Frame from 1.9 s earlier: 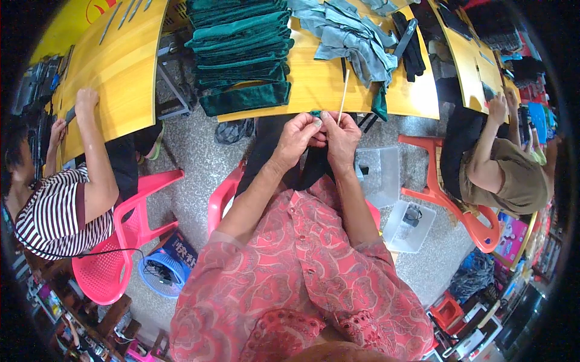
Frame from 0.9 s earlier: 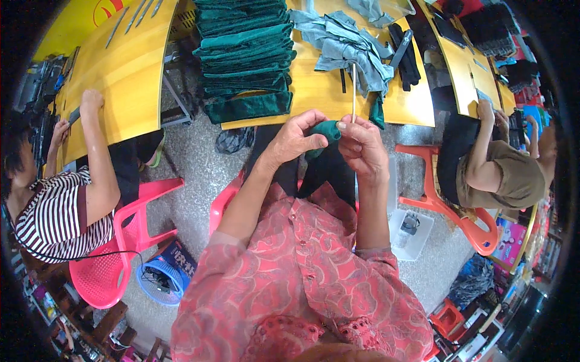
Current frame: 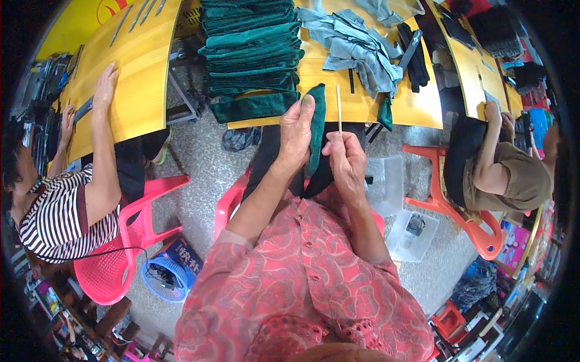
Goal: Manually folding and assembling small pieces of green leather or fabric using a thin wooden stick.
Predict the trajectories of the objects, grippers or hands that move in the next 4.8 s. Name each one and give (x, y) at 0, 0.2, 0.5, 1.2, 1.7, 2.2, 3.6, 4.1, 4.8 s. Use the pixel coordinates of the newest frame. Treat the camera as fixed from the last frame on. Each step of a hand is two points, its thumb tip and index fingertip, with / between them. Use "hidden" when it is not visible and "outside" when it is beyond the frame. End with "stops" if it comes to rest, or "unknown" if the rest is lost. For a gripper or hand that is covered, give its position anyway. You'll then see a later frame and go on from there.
thin wooden stick: (339, 112) (325, 136) (320, 152) (337, 150) (345, 150) (342, 151) stops
dark green velvet strip: (316, 127) (308, 122) (305, 120) (332, 130) (344, 130) (333, 137) (330, 139) stops
left hand: (309, 97)/(321, 104) (294, 90)/(307, 96) (291, 90)/(303, 103) (325, 116)/(326, 122) (344, 130)/(337, 126) (330, 111)/(335, 113) (327, 120)/(326, 108) (332, 119)/(336, 111) (330, 120)/(334, 113)
right hand: (332, 137)/(329, 135) (334, 162)/(330, 147) (331, 176)/(327, 163) (336, 158)/(334, 152) (344, 153)/(343, 150) (342, 155)/(339, 151) stops

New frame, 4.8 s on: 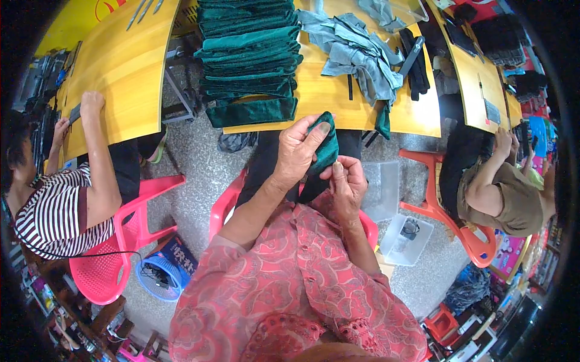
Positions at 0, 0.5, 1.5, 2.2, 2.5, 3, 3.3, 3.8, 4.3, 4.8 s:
thin wooden stick: (337, 161) (339, 161) (345, 173) (351, 161) (354, 156) (353, 156) (348, 155) (341, 156) stops
dark green velvet strip: (324, 148) (329, 147) (334, 161) (335, 155) (336, 151) (342, 146) (339, 143) (326, 151) stops
left hand: (326, 126)/(330, 119) (328, 127)/(333, 126) (362, 140)/(362, 140) (330, 107)/(350, 115) (335, 129)/(335, 123) (338, 135)/(336, 135) (334, 128)/(332, 125) (329, 120)/(331, 116) (326, 123)/(326, 117) (334, 129)/(332, 119)
right hand: (337, 163)/(335, 160) (340, 163)/(338, 159) (368, 179)/(360, 174) (354, 165)/(349, 164) (356, 160)/(350, 159) (355, 158)/(350, 158) (349, 158)/(345, 159) (343, 159)/(339, 161) stops

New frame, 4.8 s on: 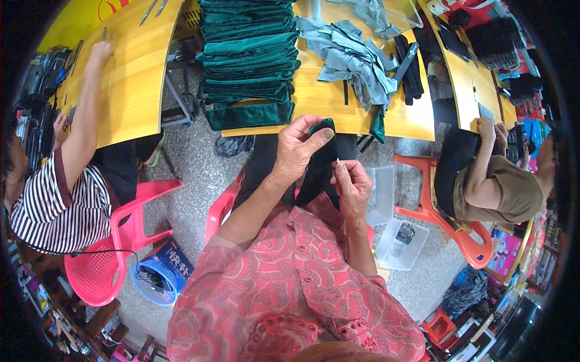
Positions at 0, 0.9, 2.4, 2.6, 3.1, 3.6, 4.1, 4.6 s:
thin wooden stick: (338, 161) (335, 159) (314, 122) (310, 106) (319, 109) (335, 111) (328, 108) (317, 134)
dark green velvet strip: (320, 157) (315, 155) (255, 150) (248, 139) (259, 137) (254, 136) (255, 134) (272, 166)
left hand: (329, 132)/(327, 122) (327, 131)/(328, 125) (225, 141)/(223, 135) (213, 133)/(213, 132) (217, 140)/(219, 136) (215, 142)/(213, 134) (216, 140)/(221, 131) (234, 167)/(242, 159)
right hand: (339, 164)/(335, 167) (336, 161)/(333, 163) (300, 153)/(299, 146) (293, 135)/(293, 128) (304, 130)/(303, 127) (300, 137)/(305, 126) (297, 133)/(302, 124) (297, 162)/(294, 156)

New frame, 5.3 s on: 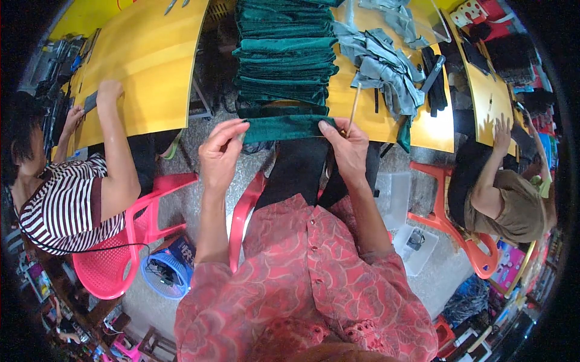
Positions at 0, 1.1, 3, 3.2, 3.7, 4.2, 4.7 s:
thin wooden stick: (353, 110) (333, 96) (332, 110) (324, 107) (344, 101) (362, 130) (370, 150)
dark green velvet strip: (285, 129) (285, 115) (289, 116) (285, 115) (294, 112) (302, 112) (296, 118)
left hand: (240, 137)/(246, 126) (243, 121)/(249, 109) (319, 141)/(317, 113) (316, 141)/(314, 113) (296, 132)/(281, 103) (299, 128)/(290, 101) (361, 115)/(363, 100)
right hand: (323, 126)/(324, 123) (317, 113)/(330, 119) (329, 124)/(326, 116) (325, 123)/(321, 112) (328, 121)/(324, 109) (344, 148)/(341, 143) (359, 163)/(357, 157)

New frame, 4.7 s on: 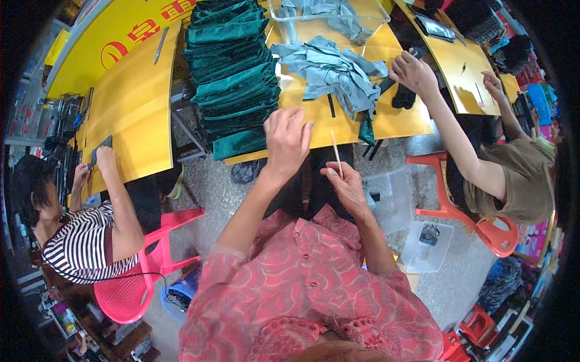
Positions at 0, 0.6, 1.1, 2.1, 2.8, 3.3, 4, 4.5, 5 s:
thin wooden stick: (337, 155) (358, 151) (371, 157) (399, 139) (396, 144) (392, 131) (340, 131) (333, 126) (330, 132)
grey-blue fabric sleeve with green edge: hidden hidden (368, 77) (341, 180) (346, 178) (338, 171) (308, 171) (315, 173) (325, 175)
grey-blue fabric sleeve with green edge: hidden hidden (293, 88) (345, 137) (347, 144) (338, 98) (308, 91) stops
left hand: (309, 125)/(304, 110) (346, 74)/(343, 68) (350, 77)/(347, 70) (339, 143)/(334, 126) (340, 148)/(340, 140) (334, 102)/(330, 83) (310, 175)/(316, 160) (318, 182)/(323, 161) (328, 187)/(332, 166)
right hand: (327, 171)/(327, 166) (341, 170)/(339, 170) (351, 165)/(345, 166) (373, 150)/(370, 153) (370, 156)/(366, 157) (365, 144)/(358, 147) (348, 153)/(346, 152) (340, 138)/(343, 136) (339, 153)/(339, 147)

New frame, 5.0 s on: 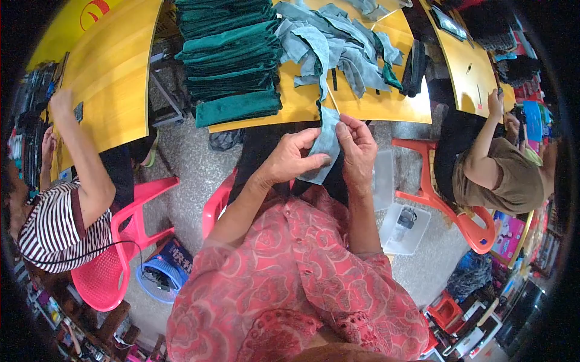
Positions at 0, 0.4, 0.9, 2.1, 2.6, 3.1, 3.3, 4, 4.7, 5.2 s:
thin wooden stick: (333, 101) (334, 102) (335, 104) (335, 106) (336, 109) (335, 108) (335, 107) (337, 111) (336, 110) (341, 120)
grey-blue fabric sleeve with green edge: (324, 146) (324, 144) (322, 151) (317, 146) (320, 141) (321, 142) (319, 138) (313, 138) (313, 125) (318, 134)
left hand: (327, 158)/(332, 137) (316, 136)/(320, 138) (317, 138)/(321, 142) (300, 121)/(311, 130) (305, 129)/(312, 130) (308, 132)/(314, 135) (308, 132)/(313, 135) (310, 137)/(311, 136) (305, 132)/(303, 129) (312, 129)/(309, 122)
right hand: (341, 124)/(341, 118) (337, 132)/(338, 120) (332, 130)/(332, 121) (327, 136)/(326, 126) (330, 136)/(331, 127) (331, 135)/(332, 126) (330, 135)/(332, 126) (324, 136)/(320, 138) (314, 143)/(320, 137) (326, 137)/(322, 137)

